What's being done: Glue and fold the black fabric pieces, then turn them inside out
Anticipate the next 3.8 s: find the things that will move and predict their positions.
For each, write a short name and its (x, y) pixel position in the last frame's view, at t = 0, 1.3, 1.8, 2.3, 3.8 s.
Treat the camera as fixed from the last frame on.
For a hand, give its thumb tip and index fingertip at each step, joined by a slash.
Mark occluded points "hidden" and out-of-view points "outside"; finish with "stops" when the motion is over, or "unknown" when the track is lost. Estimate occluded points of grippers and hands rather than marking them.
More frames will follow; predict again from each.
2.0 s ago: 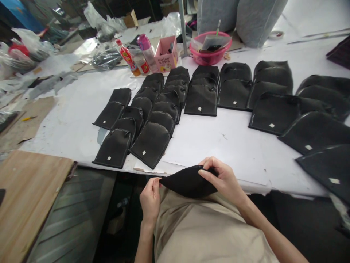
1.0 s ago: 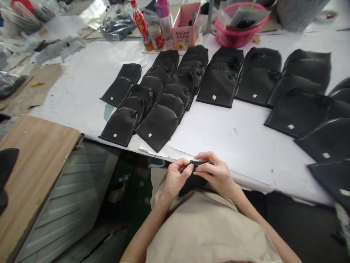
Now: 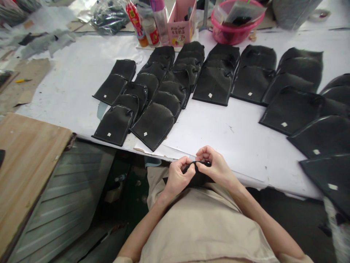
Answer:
black fabric piece: (197, 175) (197, 175) (196, 176) (192, 174) (182, 169)
left hand: (194, 165)/(192, 170) (194, 165)/(192, 168) (197, 168)/(195, 169) (190, 164)/(185, 170) (168, 159)/(165, 165)
right hand: (198, 164)/(198, 157) (198, 165)/(200, 166) (198, 163)/(201, 167) (197, 168)/(202, 164) (199, 165)/(206, 166)

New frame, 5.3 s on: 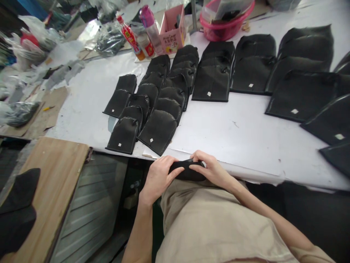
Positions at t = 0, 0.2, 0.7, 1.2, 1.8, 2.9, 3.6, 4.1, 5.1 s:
black fabric piece: (186, 170) (192, 169) (191, 174) (189, 178) (191, 177) (197, 176) stops
left hand: (182, 168)/(180, 165) (189, 163)/(186, 168) (190, 163)/(188, 168) (191, 165)/(189, 172) (191, 166)/(191, 168) (194, 169)/(192, 169) (194, 169)/(193, 170) (193, 167)/(191, 168) (195, 165)/(192, 170)
right hand: (191, 165)/(198, 166) (191, 167)/(197, 167) (195, 167)/(200, 167) (192, 174)/(200, 171) (193, 169)/(198, 173) (197, 166)/(197, 164) (198, 168)/(198, 164) (200, 177)/(198, 170) (198, 170)/(200, 170)

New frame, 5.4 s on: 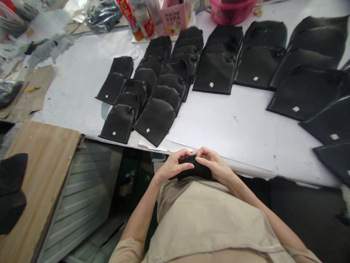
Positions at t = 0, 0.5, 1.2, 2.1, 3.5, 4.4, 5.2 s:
black fabric piece: (194, 167) (194, 169) (191, 169) (184, 166) stops
left hand: (194, 164)/(192, 160) (195, 163)/(189, 161) (195, 162)/(188, 162) (178, 156)/(174, 161) (166, 152)/(161, 160) (168, 153)/(164, 160) (172, 154)/(169, 161)
right hand: (197, 159)/(200, 159) (196, 160)/(200, 160) (194, 159)/(199, 159) (192, 159)/(198, 161) (191, 155)/(193, 149) (191, 155)/(194, 152) (190, 159)/(194, 157)

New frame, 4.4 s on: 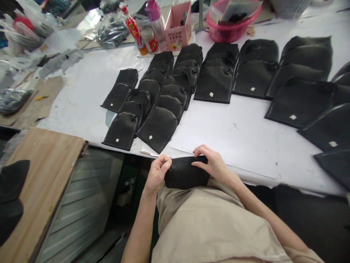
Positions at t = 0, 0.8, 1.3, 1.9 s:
right hand: (193, 162)/(197, 159) (192, 166)/(196, 164) (200, 162)/(206, 164) (203, 154)/(208, 153)

